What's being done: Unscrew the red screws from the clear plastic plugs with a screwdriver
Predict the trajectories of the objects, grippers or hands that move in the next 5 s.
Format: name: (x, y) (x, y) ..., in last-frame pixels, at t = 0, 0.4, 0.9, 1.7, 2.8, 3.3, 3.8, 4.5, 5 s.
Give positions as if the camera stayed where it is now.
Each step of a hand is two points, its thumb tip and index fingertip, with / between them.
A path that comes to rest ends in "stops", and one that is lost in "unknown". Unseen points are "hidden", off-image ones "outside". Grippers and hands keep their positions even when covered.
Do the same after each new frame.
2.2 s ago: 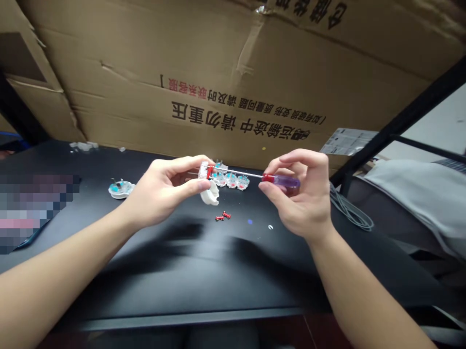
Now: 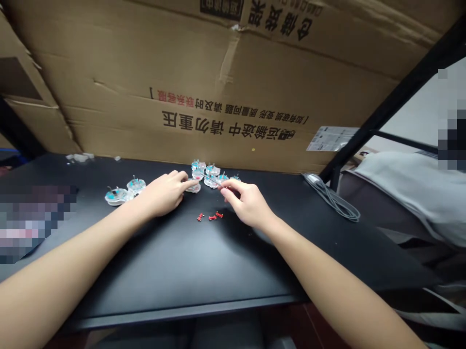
purple-handled screwdriver: (228, 187) (224, 191) (236, 181) (236, 189) (244, 184) (244, 181) (244, 180) (244, 183) (242, 184)
clear plastic plug with white cover: (192, 186) (186, 190) (191, 184) (200, 190) (198, 193) (197, 190) (197, 189) (200, 195) (202, 200)
left hand: (181, 190)/(200, 181) (188, 192)/(190, 189) (198, 193)/(197, 183) (202, 189)/(205, 179) (202, 185)/(208, 179) (200, 183)/(207, 174) (200, 182)/(206, 174) (200, 196)/(211, 184) (200, 188)/(211, 182)
right hand: (222, 189)/(217, 192) (221, 192)/(216, 196) (230, 182)/(229, 192) (231, 188)/(232, 200) (241, 181)/(250, 166) (247, 177)/(255, 165) (245, 181)/(257, 163) (247, 179)/(241, 187) (240, 186)/(235, 186)

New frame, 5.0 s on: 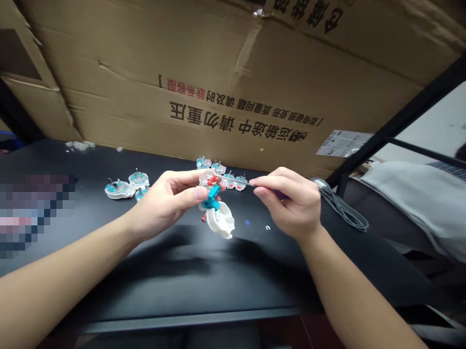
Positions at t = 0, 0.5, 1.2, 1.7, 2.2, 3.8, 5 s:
purple-handled screwdriver: (256, 186) (257, 184) (256, 187) (264, 186) (267, 184) (247, 178) (232, 191)
clear plastic plug with white cover: (215, 202) (213, 201) (211, 193) (214, 200) (211, 193) (171, 197) (175, 191)
clear plastic plug with white cover: hidden hidden hidden hidden hidden (204, 173) (194, 168)
left hand: (214, 188)/(225, 182) (211, 182)/(221, 176) (213, 193)/(220, 181) (214, 187)/(222, 187) (215, 195)/(220, 184) (177, 202)/(177, 196) (195, 173)/(196, 165)
right hand: (254, 188)/(249, 187) (257, 186)/(251, 188) (258, 184)/(250, 193) (260, 184)/(254, 180) (266, 178)/(283, 159) (247, 184)/(243, 184) (229, 192)/(223, 190)

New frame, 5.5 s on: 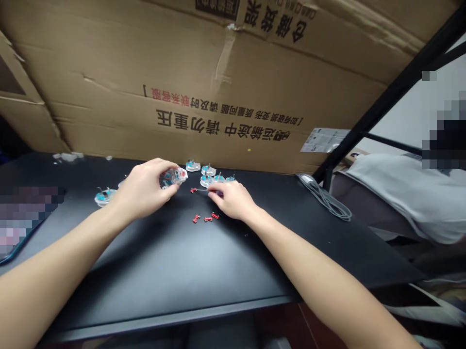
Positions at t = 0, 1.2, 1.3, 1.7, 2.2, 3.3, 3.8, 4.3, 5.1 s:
purple-handled screwdriver: (216, 192) (233, 189) (233, 189) (234, 191) (231, 194) (243, 186) (243, 180) (239, 178) (237, 189)
clear plastic plug with white cover: (175, 176) (191, 191) (191, 192) (191, 196) (188, 193) (187, 189) (186, 188) (185, 185) (188, 191)
small red screw clamp: (194, 191) (229, 220) stops
small red screw clamp: (180, 174) (193, 173) (193, 175) (194, 176) (195, 183) (195, 180) (193, 175) (190, 170) (198, 185)
left hand: (180, 182)/(180, 174) (193, 182)/(201, 174) (194, 184)/(202, 177) (194, 185)/(203, 178) (196, 195)/(198, 195) (197, 189)/(200, 189) (196, 185)/(202, 185) (191, 179)/(199, 174) (198, 196)/(202, 195)
right hand: (213, 194)/(208, 193) (232, 189)/(224, 191) (232, 190)/(224, 193) (235, 191)/(227, 195) (222, 190)/(229, 205) (249, 172)/(247, 168) (246, 181)/(260, 161) (241, 182)/(234, 177) (234, 188)/(234, 201)

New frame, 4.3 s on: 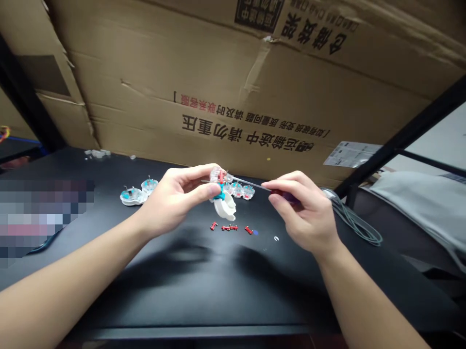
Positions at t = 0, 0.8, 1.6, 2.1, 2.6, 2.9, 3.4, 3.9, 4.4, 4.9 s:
purple-handled screwdriver: (269, 189) (265, 200) (264, 203) (271, 194) (274, 195) (275, 196) (268, 194) (267, 200) (255, 205) (256, 202)
clear plastic plug with white cover: (222, 193) (220, 198) (221, 205) (222, 206) (224, 198) (225, 199) (222, 201) (220, 197) (234, 205) (234, 208)
small red screw clamp: (222, 177) (227, 193) (229, 199) (227, 191) (227, 188) (228, 189) (230, 194) (227, 189) (240, 203) (238, 207)
left hand: (225, 187)/(230, 181) (227, 204)/(229, 203) (228, 211)/(230, 214) (230, 199)/(233, 205) (230, 198)/(234, 190) (229, 199)/(233, 195) (229, 203)/(232, 194) (227, 202)/(229, 190) (235, 219)/(243, 201) (236, 222)/(244, 205)
right hand: (271, 194)/(264, 187) (262, 199)/(260, 211) (258, 198)/(265, 217) (269, 192)/(269, 191) (276, 191)/(280, 177) (277, 192)/(284, 176) (265, 197)/(260, 194) (262, 200)/(256, 202) (237, 205)/(238, 217) (236, 210)/(238, 213)

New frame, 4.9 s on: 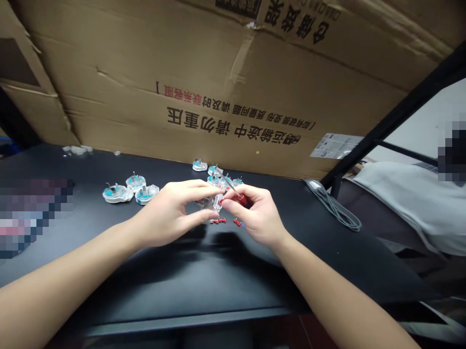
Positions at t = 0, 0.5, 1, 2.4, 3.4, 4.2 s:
purple-handled screwdriver: (240, 195) (224, 208) (244, 185) (241, 195) (238, 204) (242, 196)
clear plastic plug with white cover: (216, 201) (192, 203) hidden hidden (156, 172) (156, 172)
clear plastic plug with white cover: hidden (215, 182) (215, 182) (192, 185) (195, 199) (197, 198)
small red screw clamp: (222, 201) (218, 216) (215, 229) stops
small red screw clamp: hidden hidden hidden (192, 173) (202, 187) (201, 182)
left hand: (219, 214)/(228, 198) (204, 202)/(202, 194) (196, 187)/(206, 174) (196, 188)/(200, 173) (203, 199)/(206, 193) (204, 192)/(206, 194)
right hand: (220, 203)/(223, 206) (219, 212)/(219, 214) (239, 185)/(235, 190) (240, 191)/(236, 203) (234, 200)/(236, 217) (242, 193)/(240, 188)

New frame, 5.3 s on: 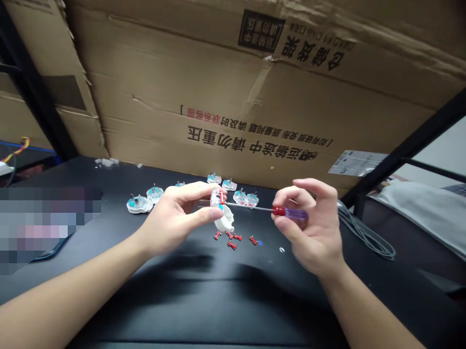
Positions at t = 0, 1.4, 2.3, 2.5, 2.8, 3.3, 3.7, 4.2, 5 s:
purple-handled screwdriver: (271, 210) (267, 212) (272, 212) (276, 209) (276, 207) (275, 205) (265, 196) (270, 201) (261, 202)
clear plastic plug with white cover: (221, 209) (223, 213) (223, 212) (224, 212) (222, 209) (220, 206) (199, 202) (188, 208) (186, 211)
clear plastic plug with white cover: (240, 198) (240, 198) (240, 198) (240, 198) (240, 198) (240, 198) (240, 198) (240, 198) (223, 201)
small red screw clamp: (221, 197) (224, 203) (225, 203) (225, 202) (223, 199) (221, 197) (246, 263) stops
left hand: (226, 209)/(230, 206) (227, 216)/(232, 205) (228, 215)/(231, 212) (227, 216)/(230, 212) (225, 214)/(229, 209) (225, 213)/(230, 205) (214, 206)/(213, 198) (197, 208)/(207, 197) (223, 206)/(226, 197)
right hand: (275, 212)/(290, 186) (268, 209)/(259, 218) (273, 206)/(274, 200) (282, 201)/(282, 192) (283, 205)/(291, 188) (278, 205)/(279, 195) (266, 203)/(261, 202) (265, 203)/(267, 209) (260, 202)/(257, 212)

